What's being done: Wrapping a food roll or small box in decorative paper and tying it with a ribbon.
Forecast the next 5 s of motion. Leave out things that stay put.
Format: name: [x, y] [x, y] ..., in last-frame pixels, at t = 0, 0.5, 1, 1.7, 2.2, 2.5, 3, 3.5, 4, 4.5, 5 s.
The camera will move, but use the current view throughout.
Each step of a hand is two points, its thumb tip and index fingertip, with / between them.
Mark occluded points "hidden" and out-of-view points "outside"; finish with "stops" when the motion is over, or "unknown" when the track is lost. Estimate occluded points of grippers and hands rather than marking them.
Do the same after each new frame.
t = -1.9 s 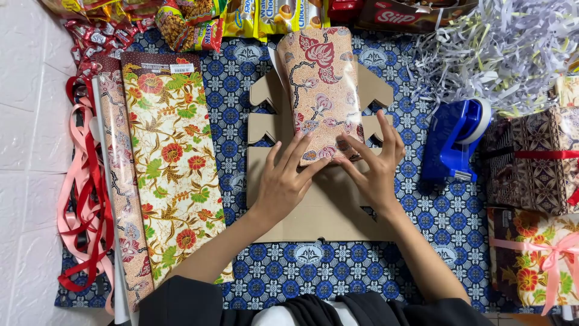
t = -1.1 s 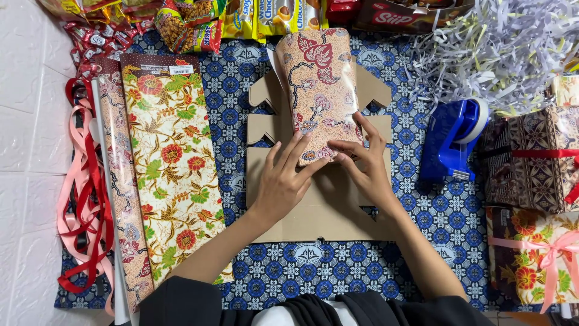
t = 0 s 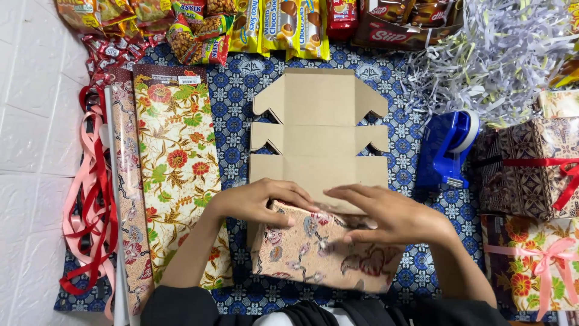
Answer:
box wrapped in peach floral batik paper: [321, 246] [323, 172] [320, 147] [321, 148] [323, 147] [325, 127] [319, 128] [321, 129] stops
left hand: [296, 225]/[316, 211] [257, 140]/[262, 114] [284, 133]/[282, 110] [296, 126]/[286, 103] [300, 159]/[286, 142] [305, 140]/[288, 116] [275, 138]/[278, 119] [289, 160]/[290, 147] [296, 173]/[289, 149] [315, 185]/[305, 188] [311, 182]/[304, 192]
right hand: [338, 237]/[325, 194] [348, 170]/[341, 143] [363, 133]/[361, 114] [352, 182]/[349, 156] [353, 185]/[347, 157] [357, 163]/[359, 139] [369, 158]/[360, 146] [350, 165]/[354, 147] [353, 165]/[357, 145] [347, 185]/[348, 174] [331, 205]/[349, 175]

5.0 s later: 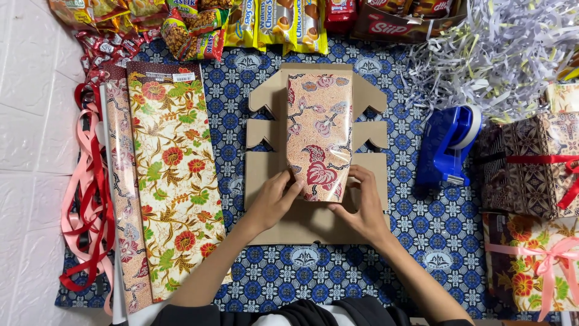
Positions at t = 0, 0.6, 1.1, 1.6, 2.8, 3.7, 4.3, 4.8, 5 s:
box wrapped in peach floral batik paper: [319, 129] [319, 127] [319, 127] [323, 123] [322, 123] [319, 117] [319, 115] stops
left hand: [307, 179]/[300, 189] [305, 175]/[295, 191] [277, 156]/[283, 152] [291, 171]/[324, 146] [295, 165]/[324, 146] [305, 158]/[327, 155] [306, 163]/[329, 165] stops
right hand: [328, 202]/[347, 171] [327, 198]/[346, 169] [328, 195]/[348, 176] [349, 182]/[360, 167] [349, 174]/[355, 178] [346, 152]/[326, 159] [349, 160]/[327, 166] stops

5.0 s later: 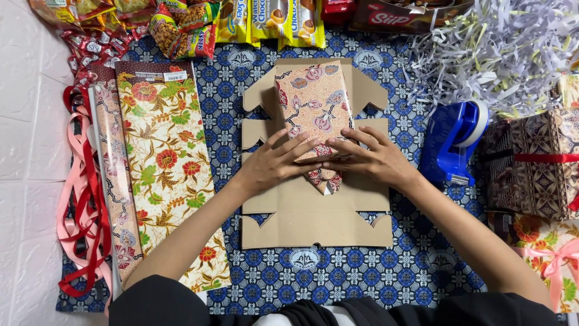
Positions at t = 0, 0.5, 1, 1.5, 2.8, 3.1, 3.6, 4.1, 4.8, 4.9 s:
left hand: [300, 163]/[323, 164] [297, 163]/[320, 165] [300, 167]/[314, 170] [293, 166]/[317, 170] [308, 173]/[318, 166] [306, 156]/[321, 147] [303, 151]/[318, 142] [307, 150]/[312, 138] [297, 141]/[311, 133] [299, 143]/[313, 135]
right hand: [345, 159]/[326, 165] [344, 160]/[328, 164] [346, 162]/[331, 166] [348, 161]/[358, 132] [341, 157]/[327, 159] [342, 159]/[329, 160] [324, 150]/[323, 127] [317, 152]/[323, 128] [324, 151]/[320, 130] [324, 151]/[323, 135]

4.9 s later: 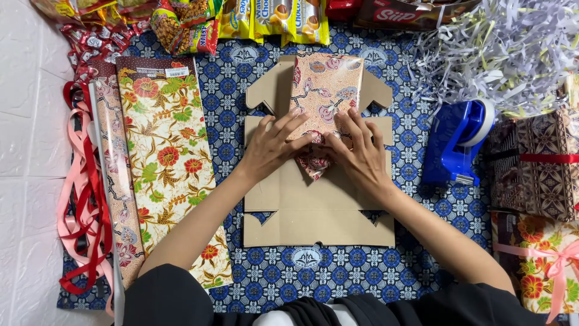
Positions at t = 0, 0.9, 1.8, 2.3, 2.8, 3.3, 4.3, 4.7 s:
box wrapped in peach floral batik paper: [324, 105] [324, 103] [325, 105] [325, 104] [325, 103] [324, 103] [328, 186] [331, 180]
left hand: [302, 141]/[316, 134] [295, 145]/[305, 138] [298, 146]/[312, 136] [278, 135]/[314, 133] [290, 142]/[313, 148] [302, 163]/[296, 154] [321, 222]/[315, 191] [312, 205]/[296, 188]
right hand: [327, 150]/[326, 133] [335, 151]/[323, 152] [340, 155]/[325, 148] [341, 152]/[325, 149] [339, 153]/[329, 154] [337, 160]/[335, 157] [357, 187]/[349, 192] [357, 198]/[371, 170]

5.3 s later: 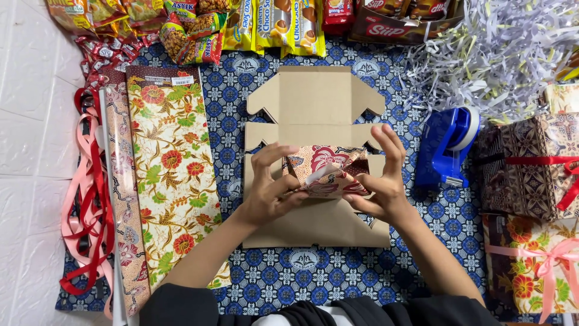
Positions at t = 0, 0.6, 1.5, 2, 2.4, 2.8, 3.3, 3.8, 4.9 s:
left hand: [309, 197]/[294, 189] [305, 193]/[298, 188] [291, 195]/[291, 182] [283, 190]/[294, 181] [305, 191]/[293, 183] [308, 187]/[294, 191] [303, 183]/[307, 183] [315, 186]/[314, 169] [304, 183]/[315, 177]
right hand: [344, 195]/[359, 183] [342, 191]/[351, 180] [351, 188]/[359, 178] [354, 199]/[350, 178] [344, 194]/[358, 182] [347, 189]/[351, 183] [349, 189]/[351, 185] [350, 181]/[341, 186] [339, 187]/[331, 183]

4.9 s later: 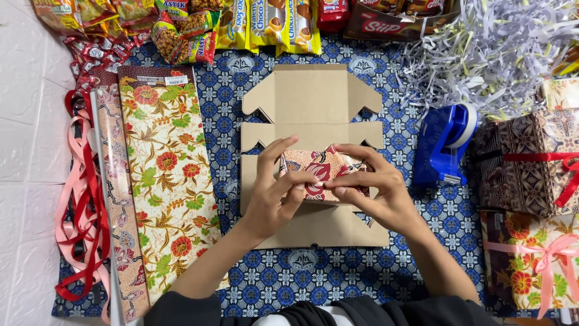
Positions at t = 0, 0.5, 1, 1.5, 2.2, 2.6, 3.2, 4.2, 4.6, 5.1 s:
box wrapped in peach floral batik paper: [323, 175] [322, 177] [321, 176] [321, 176] [322, 177] [327, 177] [325, 128] [313, 132] stops
left hand: [302, 185]/[313, 179] [305, 186]/[322, 171] [305, 184]/[323, 160] [309, 185]/[327, 153] [328, 202]/[325, 151] [325, 204]/[322, 148] [319, 164]/[327, 124] [309, 182]/[318, 171] [309, 187]/[318, 174] [314, 195]/[319, 175]
right hand: [337, 188]/[330, 185] [348, 179]/[328, 170] [355, 180]/[328, 157] [350, 181]/[330, 151] [342, 183]/[332, 154] [337, 205]/[333, 151] [341, 170]/[338, 126] [336, 181]/[322, 169] [340, 178]/[326, 167] [343, 179]/[326, 172]

